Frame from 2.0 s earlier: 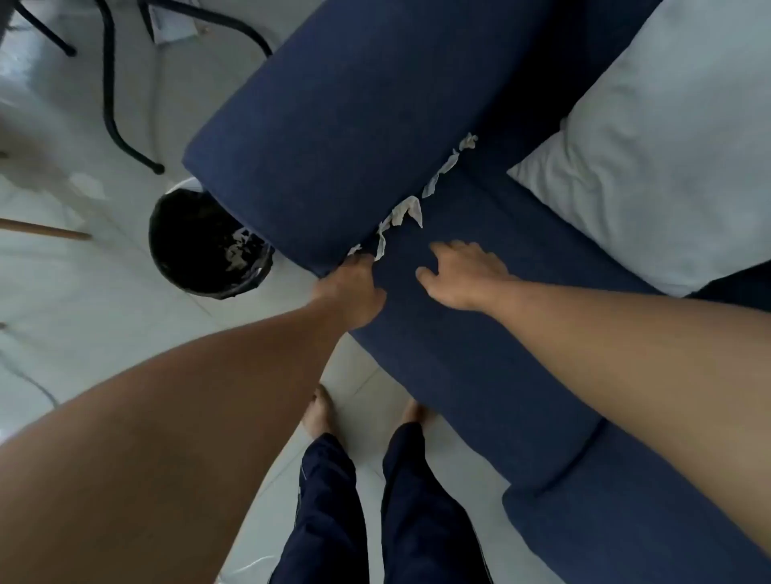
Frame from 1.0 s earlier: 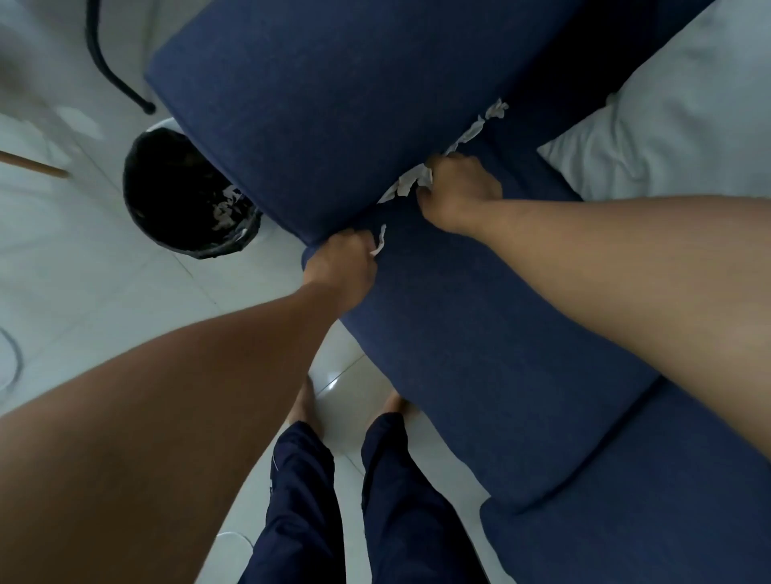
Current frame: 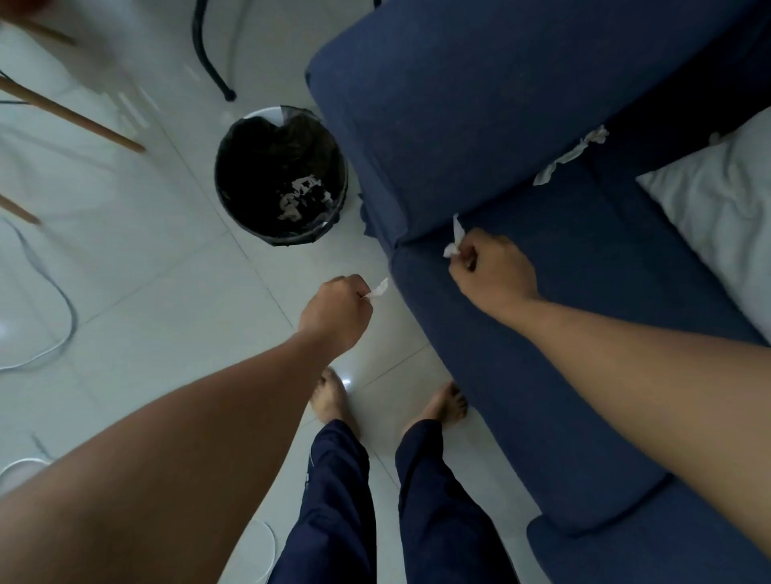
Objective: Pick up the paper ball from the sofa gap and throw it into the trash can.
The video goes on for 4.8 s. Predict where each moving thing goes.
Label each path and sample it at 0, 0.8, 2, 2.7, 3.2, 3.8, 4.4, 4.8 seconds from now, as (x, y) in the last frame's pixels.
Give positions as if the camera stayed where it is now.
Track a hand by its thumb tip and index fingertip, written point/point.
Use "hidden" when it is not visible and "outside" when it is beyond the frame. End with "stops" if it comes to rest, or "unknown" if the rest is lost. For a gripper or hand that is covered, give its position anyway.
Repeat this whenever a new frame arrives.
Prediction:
small white paper strip: (378, 288) (247, 198) hidden hidden hidden hidden hidden hidden
crumpled white paper piece: (455, 238) (320, 286) (254, 194) hidden hidden hidden hidden hidden
long twisted white paper strip: (559, 161) (559, 161) (559, 161) (559, 161) (559, 161) (559, 161) (559, 161) (577, 154)
left hand: (360, 296)/(364, 297) (238, 208)/(247, 209) (235, 275)/(231, 248) (316, 289)/(312, 259) (459, 316)/(450, 284) (552, 284)/(542, 252) (581, 195)/(579, 157) (576, 181)/(588, 138)
right hand: (458, 257)/(467, 260) (336, 289)/(336, 290) (270, 214)/(287, 184) (415, 286)/(431, 256) (595, 324)/(603, 296) (681, 344)/(671, 321) (685, 275)/(675, 273) (670, 231)/(663, 218)

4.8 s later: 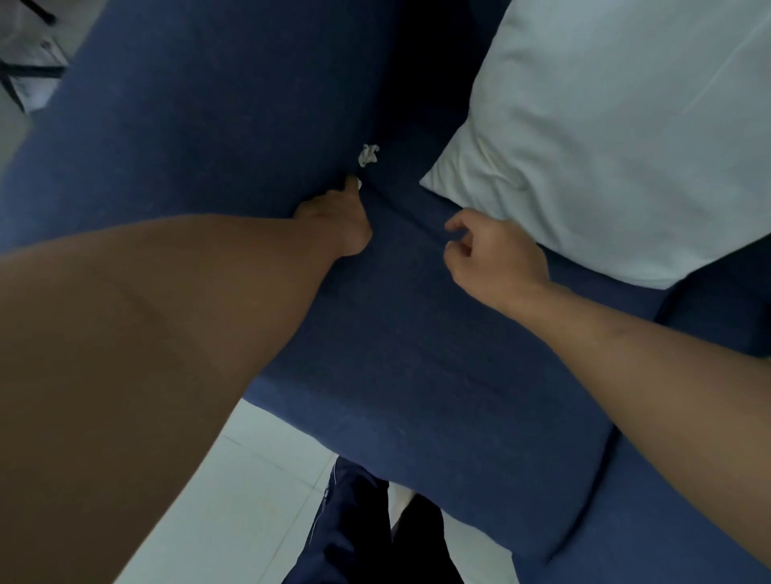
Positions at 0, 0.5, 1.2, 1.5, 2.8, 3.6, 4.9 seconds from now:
long twisted white paper strip: (358, 184) (342, 217) (348, 230) (340, 237) (221, 455) (11, 394) hidden
small white paper ball: (369, 154) (369, 154) (371, 175) (389, 220) (262, 427) (184, 448) hidden
left hand: (359, 218)/(352, 169) (373, 240)/(369, 236) (356, 255)/(351, 265) (340, 269)/(334, 276) (185, 493)/(193, 489) outside (42, 531)/(31, 498)
right hand: (450, 241)/(445, 226) (381, 171)/(385, 157) (382, 184)/(388, 176) (399, 219)/(408, 228) (275, 418)/(291, 422) (196, 441)/(207, 446) (90, 500)/(130, 436)

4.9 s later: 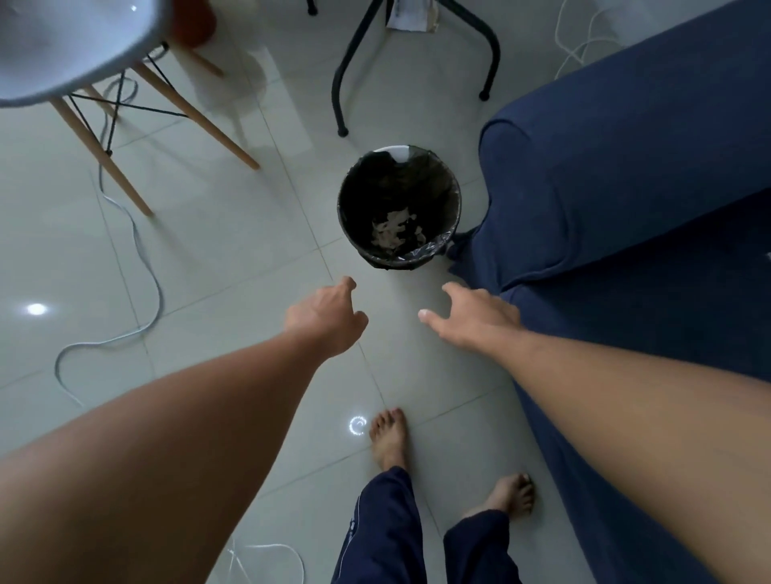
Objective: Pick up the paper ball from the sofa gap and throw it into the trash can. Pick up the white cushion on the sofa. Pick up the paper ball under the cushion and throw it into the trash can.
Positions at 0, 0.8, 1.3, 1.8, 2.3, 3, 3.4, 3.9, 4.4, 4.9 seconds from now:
white cushion: outside outside outside outside outside outside outside outside (755, 433) outside
left hand: (358, 306)/(349, 279) (574, 347)/(564, 314) (736, 389)/(721, 351) outside outside outside outside (745, 495)/outside (731, 485)/(731, 452) outside
right hand: (422, 307)/(446, 285) (694, 379)/(699, 369) outside outside outside outside outside outside outside outside

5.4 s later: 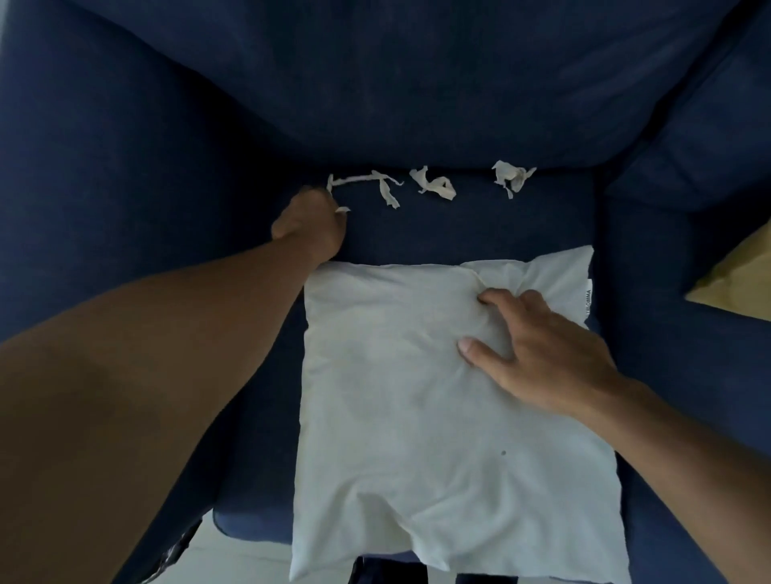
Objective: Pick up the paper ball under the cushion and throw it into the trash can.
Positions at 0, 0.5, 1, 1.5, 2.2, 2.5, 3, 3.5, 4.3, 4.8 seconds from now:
long bent white paper strip: (346, 183) (273, 247) (275, 276) (244, 283) (166, 557) outside outside outside hidden hidden
short white paper scrap: (388, 194) (388, 194) (384, 210) (363, 219) (281, 396) (242, 484) outside outside hidden hidden
left hand: (341, 208)/(330, 211) (266, 269)/(265, 277) (279, 307)/(274, 311) (250, 297)/(243, 304) (179, 559)/(177, 581) outside outside outside outside outside
right hand: (464, 339)/(482, 296) (392, 198)/(407, 198) (369, 210)/(375, 214) (346, 221)/(352, 228) (233, 447)/(254, 442) (180, 558)/(203, 542) outside outside outside outside

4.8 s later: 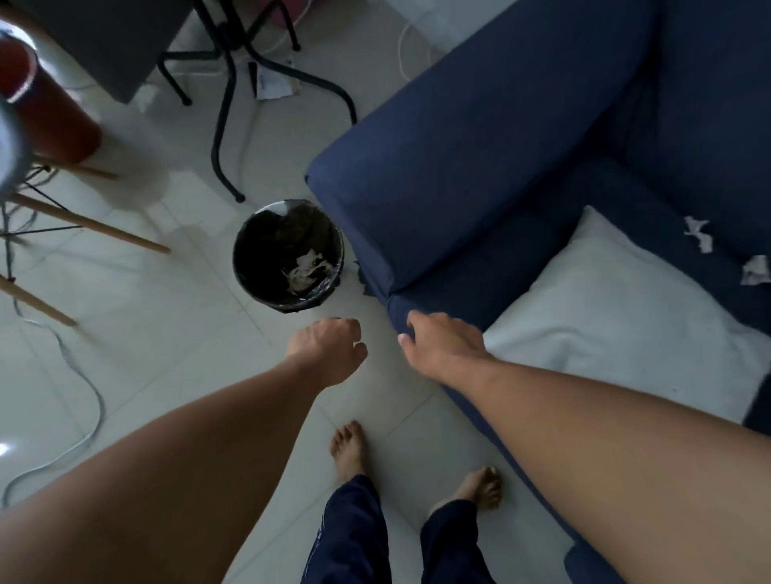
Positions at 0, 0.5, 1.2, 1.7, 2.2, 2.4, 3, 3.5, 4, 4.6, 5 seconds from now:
twisted white paper wad: (699, 234) (699, 234) (699, 234) (699, 234) (685, 255) (675, 250) (682, 251) (693, 249) (737, 277) (638, 235) (482, 253)
crumpled white paper ball: (757, 271) (757, 271) (757, 271) (757, 271) (757, 271) (751, 266) (733, 257) (730, 272) outside (638, 291) (543, 282)
left hand: (363, 340)/(358, 334) (552, 289)/(543, 293) (749, 282)/(729, 275) (717, 247)/(722, 228) (682, 250)/(677, 246) (675, 243)/(668, 242) (696, 257)/(685, 248) (713, 250)/(691, 244) (754, 263)/(737, 260) (652, 235)/(632, 233) (467, 258)/(462, 261)
right hand: (403, 329)/(414, 328) (630, 298)/(627, 299) outside outside/(756, 320) (769, 283)/(766, 295) (743, 257)/(746, 273) (718, 270)/(730, 253) (743, 274)/(750, 280) outside (744, 291)/(725, 297) (563, 275)/(552, 277)

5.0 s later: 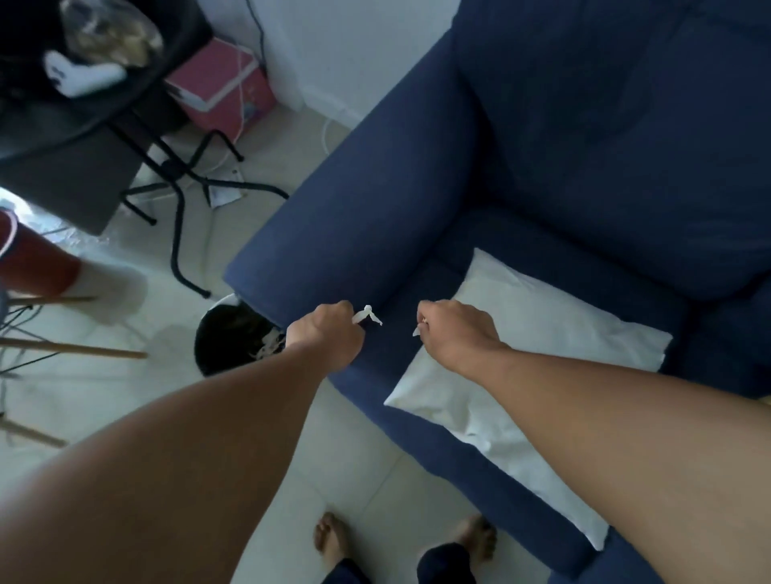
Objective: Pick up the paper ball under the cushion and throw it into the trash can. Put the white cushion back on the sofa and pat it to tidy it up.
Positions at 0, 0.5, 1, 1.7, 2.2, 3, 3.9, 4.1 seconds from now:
twisted white paper wad: (367, 314) (221, 386) (174, 349) hidden hidden hidden hidden hidden
crumpled white paper ball: (419, 329) (279, 394) (242, 388) (183, 326) hidden hidden hidden hidden
left hand: (348, 323)/(347, 326) (222, 392)/(219, 394) (175, 355)/(175, 335) (152, 404)/(156, 383) (173, 410)/(181, 392) (317, 373)/(318, 364) (489, 316)/(479, 304) (508, 309)/(495, 298)
right hand: (431, 320)/(425, 323) (279, 385)/(283, 389) (239, 386)/(244, 384) (173, 351)/(181, 324) (231, 411)/(244, 380) (372, 361)/(384, 341) (619, 362)/(629, 360) (647, 371)/(657, 376)

